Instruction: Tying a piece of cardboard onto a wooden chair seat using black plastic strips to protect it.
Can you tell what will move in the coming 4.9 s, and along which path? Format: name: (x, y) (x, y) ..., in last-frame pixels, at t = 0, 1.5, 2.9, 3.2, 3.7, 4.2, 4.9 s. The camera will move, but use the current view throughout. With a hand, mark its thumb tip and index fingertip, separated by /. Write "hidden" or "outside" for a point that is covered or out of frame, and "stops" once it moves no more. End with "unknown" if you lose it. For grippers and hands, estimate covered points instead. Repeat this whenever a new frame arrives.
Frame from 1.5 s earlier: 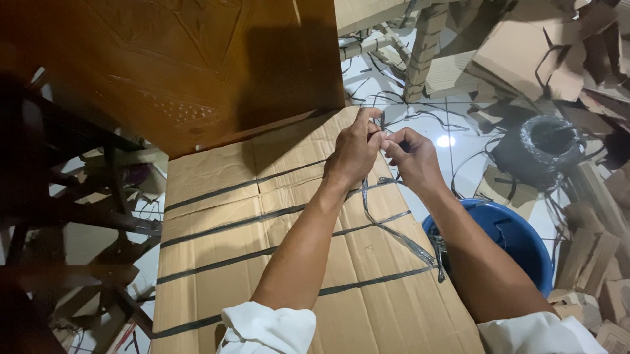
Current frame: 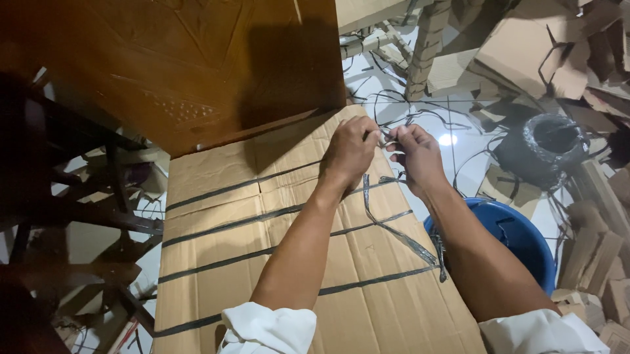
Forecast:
left hand: (378, 134)/(380, 135) (385, 137)/(388, 136) (374, 146)/(371, 117) (371, 143)/(369, 115) (369, 141)/(370, 120) (373, 140)/(377, 137) (375, 140)/(376, 141)
right hand: (398, 128)/(391, 136) (395, 122)/(389, 132) (387, 138)/(385, 138) (386, 143)/(382, 138) (386, 139)/(381, 144) (384, 138)/(378, 146) (382, 134)/(379, 144)

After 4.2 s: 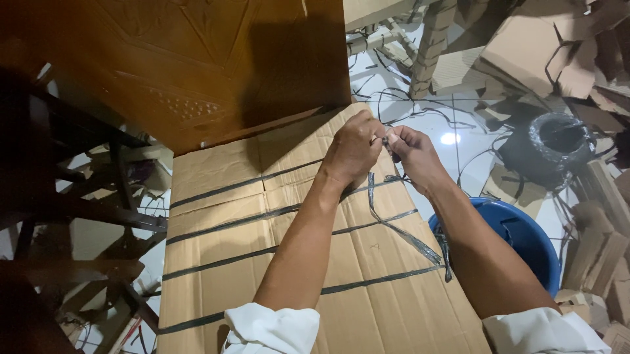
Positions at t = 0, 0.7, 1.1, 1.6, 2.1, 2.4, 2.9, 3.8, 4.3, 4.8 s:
black plastic strip: (290, 169) (291, 170) (291, 170) (291, 170) (291, 169) (291, 170) (291, 171) (278, 177) stops
left hand: (378, 139)/(382, 136) (380, 139)/(380, 140) (382, 137)/(379, 140) (384, 139)/(379, 141) (380, 141)/(374, 141) (373, 148)/(370, 148) (373, 151)/(370, 151) (349, 178)/(343, 141) (216, 287)/(181, 251) (168, 343)/(153, 323)
right hand: (389, 137)/(383, 145) (387, 133)/(384, 143) (385, 133)/(383, 142) (385, 133)/(382, 142) (386, 133)/(384, 143) (390, 136)/(387, 146) (389, 136)/(385, 147) (400, 178)/(396, 157) (433, 253)/(422, 210) (428, 308)/(432, 249)

